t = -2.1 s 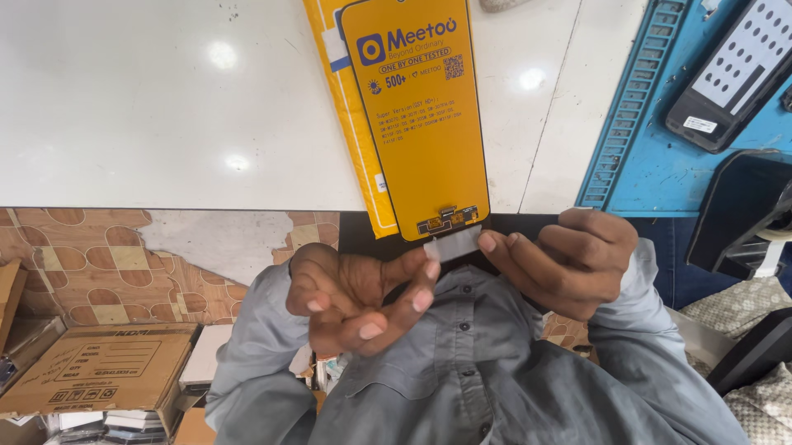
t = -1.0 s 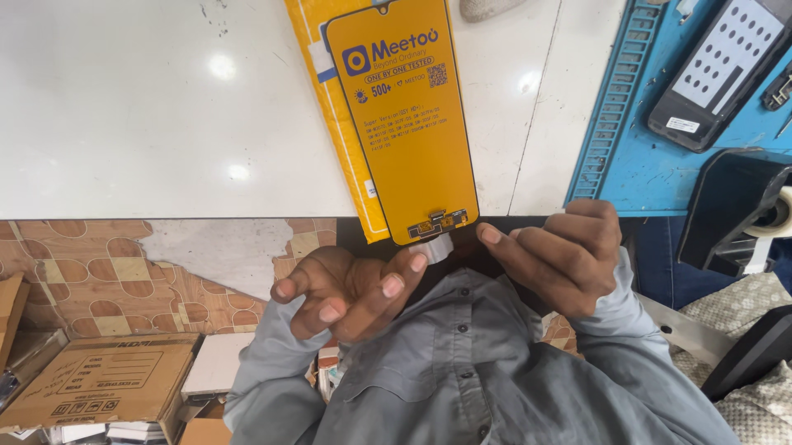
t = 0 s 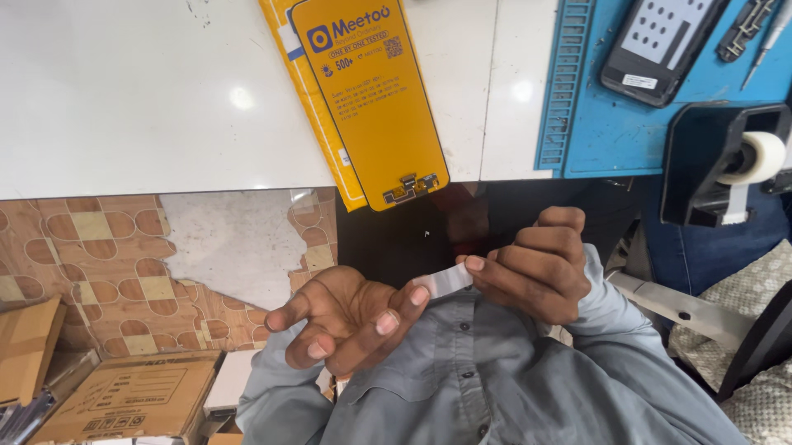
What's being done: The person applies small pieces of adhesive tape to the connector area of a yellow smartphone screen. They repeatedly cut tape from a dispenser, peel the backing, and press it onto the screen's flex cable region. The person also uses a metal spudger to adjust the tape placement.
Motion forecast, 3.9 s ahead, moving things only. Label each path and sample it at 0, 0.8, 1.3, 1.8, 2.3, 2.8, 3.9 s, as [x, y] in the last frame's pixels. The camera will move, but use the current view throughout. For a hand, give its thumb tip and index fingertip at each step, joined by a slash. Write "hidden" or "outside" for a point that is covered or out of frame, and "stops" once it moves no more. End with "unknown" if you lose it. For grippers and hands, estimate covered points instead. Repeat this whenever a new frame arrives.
short strip of translucent tape: [443, 281] [433, 278] [432, 273] [431, 260] [426, 224] [423, 224] [417, 225]
left hand: [418, 271]/[423, 291] [419, 291]/[418, 294] [420, 287]/[420, 293] [414, 263]/[416, 281] [396, 223]/[405, 234] [391, 228]/[395, 230] [376, 233]/[395, 233]
right hand: [461, 255]/[472, 258] [448, 293]/[488, 280] [443, 276]/[462, 272] [457, 255]/[461, 256] [451, 224]/[450, 221] [449, 230]/[446, 225] [448, 227]/[440, 219]

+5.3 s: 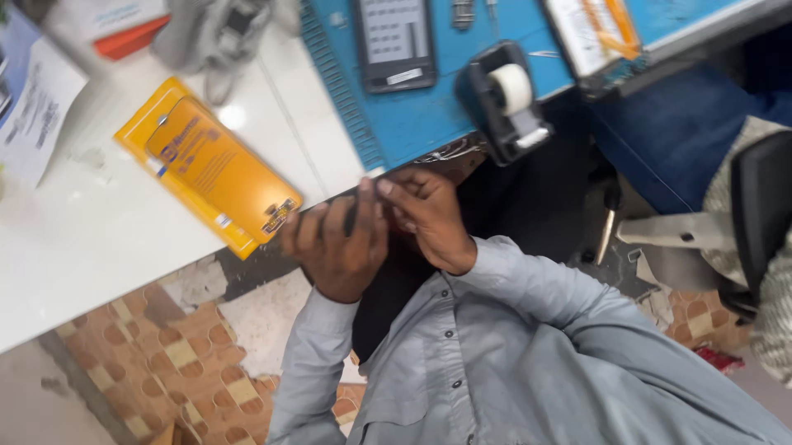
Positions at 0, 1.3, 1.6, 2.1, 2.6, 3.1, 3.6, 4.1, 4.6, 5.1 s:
short strip of translucent tape: hidden hidden hidden [536, 155] [523, 165] [492, 225] [405, 246] [337, 258] [321, 252] [324, 265]
left hand: [375, 205]/[365, 185] [525, 159]/[531, 77] [528, 156]/[538, 73] [522, 170]/[532, 79] [513, 168]/[531, 79] [473, 185]/[477, 140] [400, 255]/[391, 250] [341, 267]/[328, 276] [330, 270]/[316, 274] [332, 273]/[317, 281]
right hand: [388, 185]/[383, 189] [537, 120]/[525, 130] [550, 142]/[540, 151] [558, 161]/[549, 172] [531, 161]/[530, 184] [521, 234]/[504, 227] [440, 305]/[421, 233] [368, 253]/[364, 229] [328, 245]/[320, 232] [331, 272]/[326, 245]

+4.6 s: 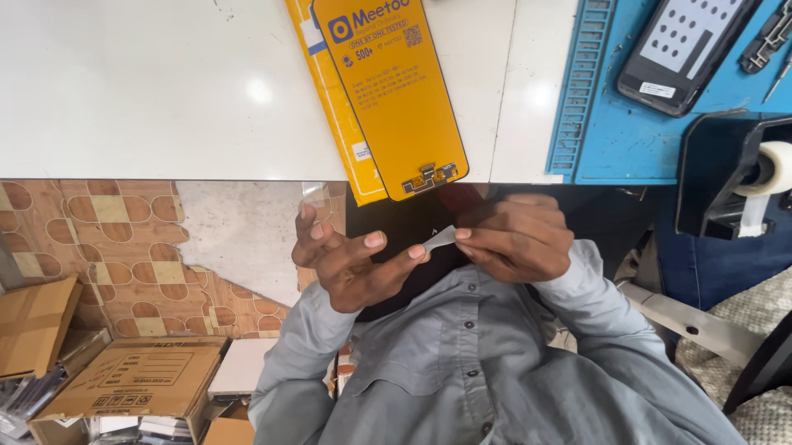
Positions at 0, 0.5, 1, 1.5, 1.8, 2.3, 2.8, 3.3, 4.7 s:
short strip of translucent tape: [441, 239] [434, 253] [453, 244] [442, 225] [417, 230] [429, 230] [442, 217] [443, 209] [443, 208]
left hand: [429, 256]/[424, 260] [429, 259]/[424, 267] [395, 310]/[326, 271] [432, 230]/[428, 242] [417, 227]/[413, 242] [418, 234]/[420, 248] [407, 224]/[413, 237] [402, 218]/[413, 230] [379, 234]/[412, 227]
right hand: [453, 236]/[466, 226] [436, 262]/[460, 238] [467, 234]/[476, 238] [474, 220]/[467, 214] [478, 216]/[501, 189] [458, 235]/[459, 224] [480, 214]/[473, 205] [480, 209]/[471, 198] [480, 210]/[473, 199]

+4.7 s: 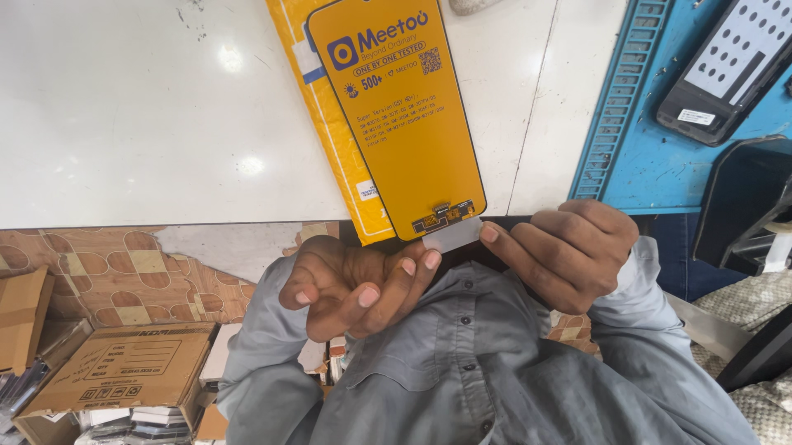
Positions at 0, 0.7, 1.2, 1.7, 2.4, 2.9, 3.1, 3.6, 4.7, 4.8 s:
short strip of translucent tape: [452, 235] [450, 236] [445, 238] [439, 247] stops
left hand: [383, 263]/[418, 252] [389, 262]/[419, 254] [431, 257]/[424, 254] [413, 259]/[416, 260] [405, 253]/[411, 264] stops
right hand: [491, 235]/[485, 228] [490, 235]/[485, 226] [482, 240]/[484, 225] [476, 251]/[477, 236] [473, 246]/[473, 238] stops

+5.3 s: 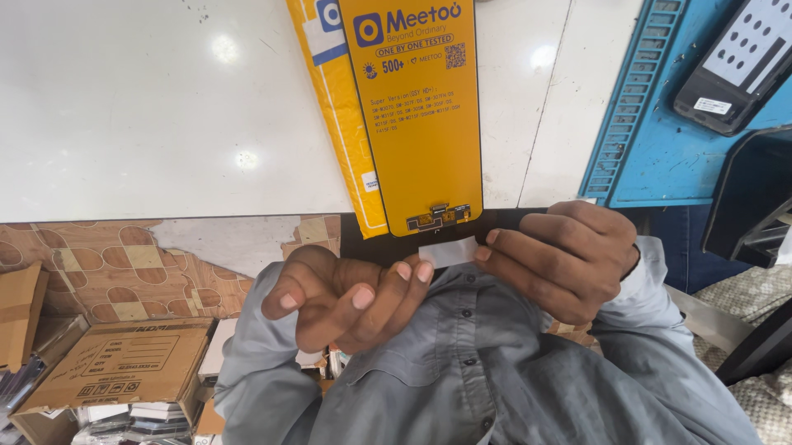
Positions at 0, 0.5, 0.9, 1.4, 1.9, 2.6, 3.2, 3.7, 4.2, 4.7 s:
short strip of translucent tape: [448, 252] [428, 267] [442, 266] [446, 245] stops
left hand: [412, 270]/[415, 265] [400, 321]/[390, 272] [392, 330]/[383, 291] [397, 285]/[384, 259] [402, 250]/[404, 259] [402, 267]/[395, 254] [394, 288]/[399, 250] [396, 293]/[402, 250] [395, 290]/[371, 251] [391, 293]/[367, 250]
right hand: [481, 249]/[481, 242] [465, 276]/[505, 247] [476, 271]/[475, 261] [484, 247]/[478, 244] [487, 246]/[479, 241] [483, 245]/[478, 239] [482, 240]/[478, 229] [485, 245]/[479, 234] stops

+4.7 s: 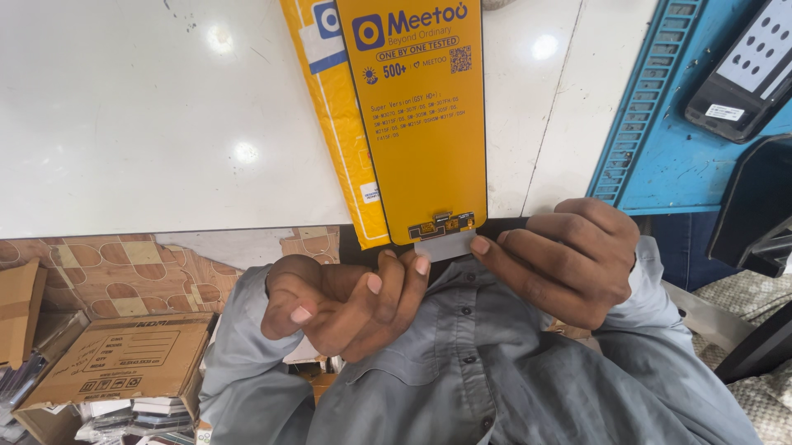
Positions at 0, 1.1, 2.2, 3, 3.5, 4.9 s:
left hand: [391, 298]/[366, 257] [388, 301]/[352, 266] [399, 305]/[390, 259] [404, 306]/[406, 262] stops
right hand: [485, 249]/[477, 244] [487, 247]/[482, 240] [493, 252]/[488, 239] [496, 251]/[489, 240] [493, 249]/[487, 235] [493, 245]/[489, 233]

